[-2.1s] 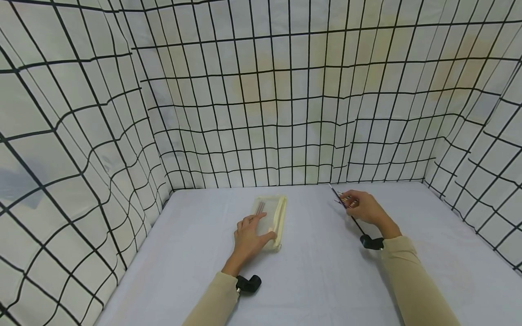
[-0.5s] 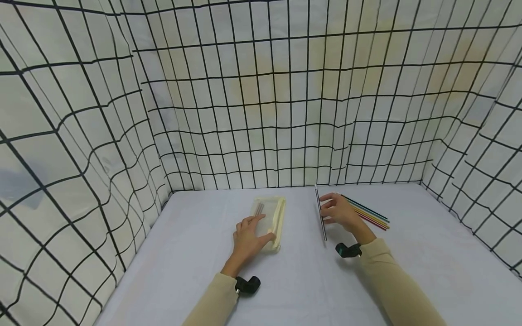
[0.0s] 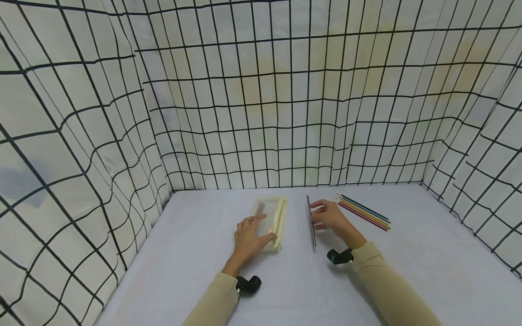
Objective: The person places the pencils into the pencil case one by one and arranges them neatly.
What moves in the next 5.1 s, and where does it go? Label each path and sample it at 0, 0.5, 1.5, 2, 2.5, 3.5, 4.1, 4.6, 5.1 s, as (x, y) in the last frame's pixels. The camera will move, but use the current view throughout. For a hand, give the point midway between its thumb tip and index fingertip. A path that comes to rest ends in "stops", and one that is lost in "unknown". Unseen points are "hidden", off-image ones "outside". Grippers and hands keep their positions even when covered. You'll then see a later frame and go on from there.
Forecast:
dark purple pencil: (312, 221) (302, 226) (284, 224) (281, 225) hidden hidden hidden hidden hidden
right hand: (300, 212) (292, 216) (275, 215) (271, 215) (269, 215) (314, 205) (333, 207) (342, 211) (346, 212)

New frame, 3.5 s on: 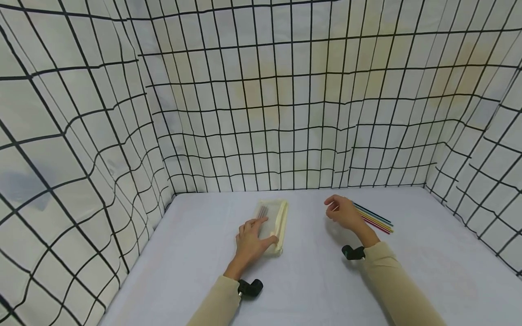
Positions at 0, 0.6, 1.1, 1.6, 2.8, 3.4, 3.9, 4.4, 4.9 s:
crimson pencil: (365, 220) (365, 220) (365, 220) (365, 220) (357, 221) (359, 218) (357, 217) (354, 212) (347, 212)
right hand: (316, 208) (335, 210) (344, 213) (348, 215) (347, 218) (344, 216) (341, 212) (340, 207) (336, 205)

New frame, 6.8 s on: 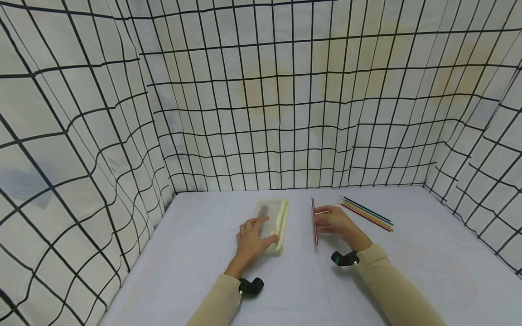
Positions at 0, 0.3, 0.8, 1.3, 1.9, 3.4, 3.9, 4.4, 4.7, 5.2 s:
crimson pencil: (315, 221) (306, 225) (291, 227) (286, 226) (283, 228) hidden hidden hidden hidden hidden
right hand: (304, 215) (295, 217) (281, 220) (275, 218) (270, 217) (322, 208) (340, 208) (347, 212) (348, 214) (350, 216)

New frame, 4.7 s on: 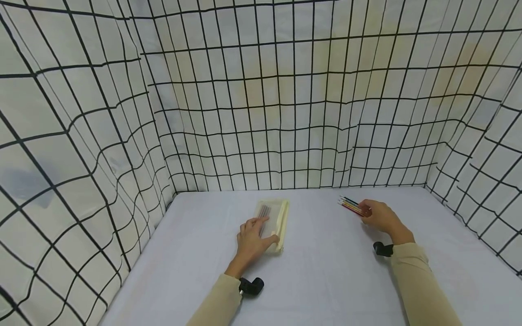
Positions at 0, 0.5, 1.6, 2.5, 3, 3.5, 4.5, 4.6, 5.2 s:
red pencil: (357, 214) (357, 214) (367, 220) (359, 217) (352, 215) (344, 216) (331, 219) (330, 219) (326, 221)
right hand: (348, 214) (351, 217) (348, 217) (338, 211) (332, 210) (326, 210) (316, 211) (315, 211) (310, 213)

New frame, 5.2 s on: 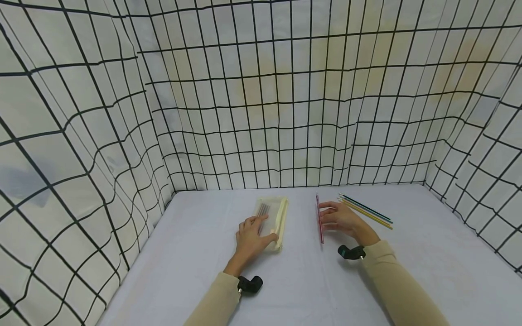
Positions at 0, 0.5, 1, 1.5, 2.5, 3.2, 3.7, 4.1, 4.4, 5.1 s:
red pencil: (320, 219) (315, 221) (308, 224) (293, 227) (282, 228) hidden hidden hidden hidden hidden
right hand: (309, 212) (304, 213) (296, 215) (284, 219) (271, 215) (278, 215) (304, 203) (326, 200) (339, 202) (347, 208)

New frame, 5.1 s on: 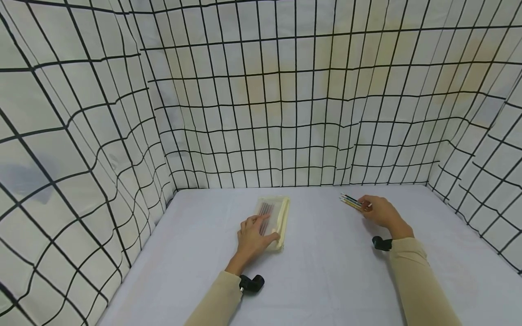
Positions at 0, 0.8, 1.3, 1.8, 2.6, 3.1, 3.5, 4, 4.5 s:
yellow pencil: (356, 207) (356, 207) (362, 217) (363, 217) (356, 209) (349, 208) (346, 208) (338, 210) (328, 215)
right hand: (349, 208) (348, 213) (348, 214) (346, 211) (341, 200) (335, 199) (333, 199) (326, 199) (317, 204)

